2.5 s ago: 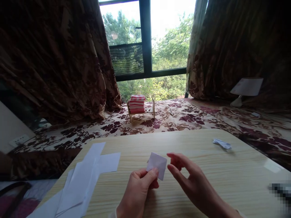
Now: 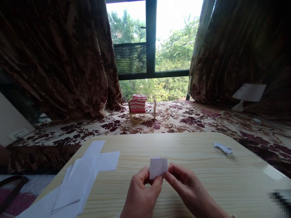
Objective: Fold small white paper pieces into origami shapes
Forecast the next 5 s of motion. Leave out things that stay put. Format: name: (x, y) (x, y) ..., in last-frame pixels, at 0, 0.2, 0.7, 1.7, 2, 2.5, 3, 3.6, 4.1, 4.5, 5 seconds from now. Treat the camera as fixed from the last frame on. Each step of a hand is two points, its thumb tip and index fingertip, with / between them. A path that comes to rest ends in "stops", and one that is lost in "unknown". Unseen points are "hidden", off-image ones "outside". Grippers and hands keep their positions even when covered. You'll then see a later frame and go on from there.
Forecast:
small folded white paper: (159, 168) (157, 169) (161, 166) (160, 174) (163, 179) (160, 183) (160, 183) (161, 178) (164, 184) (165, 180) (166, 179)
left hand: (165, 174)/(165, 179) (164, 174)/(167, 176) (162, 172)/(167, 176) (158, 169)/(163, 168) (161, 174)/(167, 178) (159, 173)/(160, 188) (158, 173)/(157, 189) (158, 170)/(163, 181) (163, 174)/(166, 186) (161, 173)/(167, 178) (164, 177)/(171, 178)
right hand: (162, 172)/(163, 182) (161, 174)/(159, 181) (162, 174)/(155, 173) (167, 171)/(167, 174) (167, 175)/(165, 177) (168, 180)/(157, 176) (169, 182)/(159, 179) (168, 173)/(165, 178) (167, 176)/(167, 183) (169, 172)/(169, 180) (169, 176)/(166, 177)

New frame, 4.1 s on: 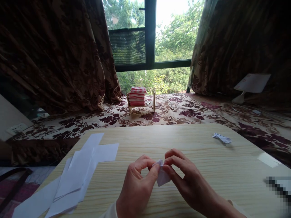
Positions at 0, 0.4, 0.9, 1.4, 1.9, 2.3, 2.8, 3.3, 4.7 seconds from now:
small folded white paper: (162, 173) (164, 170) (164, 168) (164, 169) (163, 168) (158, 160) (160, 161) (161, 162) (158, 158)
left hand: (162, 164)/(164, 175) (160, 163)/(166, 167) (162, 167)/(169, 168) (159, 163)/(163, 174) (158, 163)/(155, 178) (155, 160)/(155, 166) (157, 162)/(160, 173) (161, 168)/(164, 181) (158, 166)/(161, 177)
right hand: (165, 166)/(165, 173) (167, 162)/(168, 169) (167, 165)/(164, 166) (171, 154)/(166, 157) (170, 157)/(166, 160) (166, 170)/(157, 167) (168, 167)/(162, 169) (168, 164)/(165, 170) (167, 159)/(169, 154)

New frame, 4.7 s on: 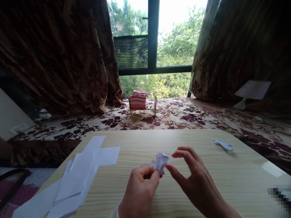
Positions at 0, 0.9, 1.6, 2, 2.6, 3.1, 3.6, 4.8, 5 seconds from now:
small folded white paper: (161, 163) (165, 161) (166, 167) (169, 172) (168, 171) (167, 179) (167, 166) (168, 172) (168, 176)
left hand: (161, 171)/(163, 182) (165, 168)/(167, 177) (164, 172)/(165, 185) (169, 176)/(172, 187) (168, 175)/(170, 185) (166, 174)/(170, 189) (171, 175)/(172, 184) (160, 168)/(164, 176) (162, 170)/(165, 177)
right hand: (170, 164)/(171, 159) (167, 164)/(166, 168) (169, 159)/(167, 164) (170, 163)/(174, 176) (170, 164)/(172, 175) (166, 169)/(170, 181) (171, 159)/(173, 169) (170, 160)/(166, 160) (167, 167)/(167, 177)

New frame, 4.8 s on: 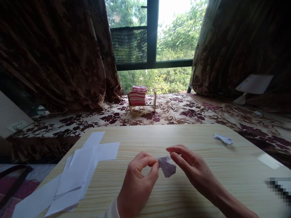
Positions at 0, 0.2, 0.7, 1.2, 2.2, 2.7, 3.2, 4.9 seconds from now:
small folded white paper: (167, 167) (167, 170) (165, 171) (165, 170) (227, 122) (272, 125) (258, 127) (163, 152)
left hand: (159, 163)/(163, 170) (161, 164)/(165, 171) (163, 165)/(166, 177) (161, 161)/(163, 173) (150, 156)/(151, 152) (157, 159)/(155, 155) (158, 160)/(155, 157) unknown
right hand: (170, 154)/(165, 154) (166, 162)/(167, 171) (165, 162)/(166, 173) (166, 163)/(165, 174) (233, 121)/(235, 131) outside/(284, 119) (283, 116)/(275, 114) (173, 151)/(172, 159)

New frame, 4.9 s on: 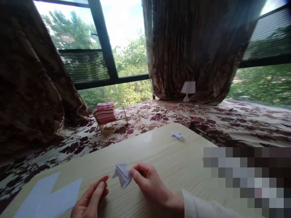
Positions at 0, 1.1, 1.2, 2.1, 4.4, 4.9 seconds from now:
small folded white paper: (122, 174) (123, 196) (123, 195) (119, 195) (179, 135) (179, 135)
right hand: (132, 169)/(132, 179) (120, 187)/(124, 194) (121, 187)/(124, 193) (120, 189)/(123, 199) (145, 154)/(145, 152) (118, 204)/(119, 208)

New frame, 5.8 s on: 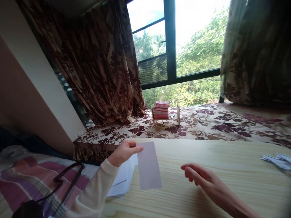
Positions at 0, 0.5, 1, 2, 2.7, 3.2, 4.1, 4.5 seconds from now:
white paper strip: (149, 165) (192, 177) (192, 180) (201, 181) (192, 173) (198, 174) (201, 181) (202, 184)
left hand: (144, 148)/(143, 151) (193, 171)/(196, 178) (192, 172)/(196, 181) (194, 175)/(194, 182) (183, 169)/(186, 160) (189, 174)/(193, 179) (192, 176)/(190, 185) (192, 178)/(189, 187)
right hand: (185, 169)/(180, 173) (191, 171)/(188, 176) (192, 172)/(184, 171) (196, 163)/(194, 164) (196, 170)/(197, 174) (197, 168)/(202, 175) (198, 164)/(199, 171) (198, 165)/(200, 171)

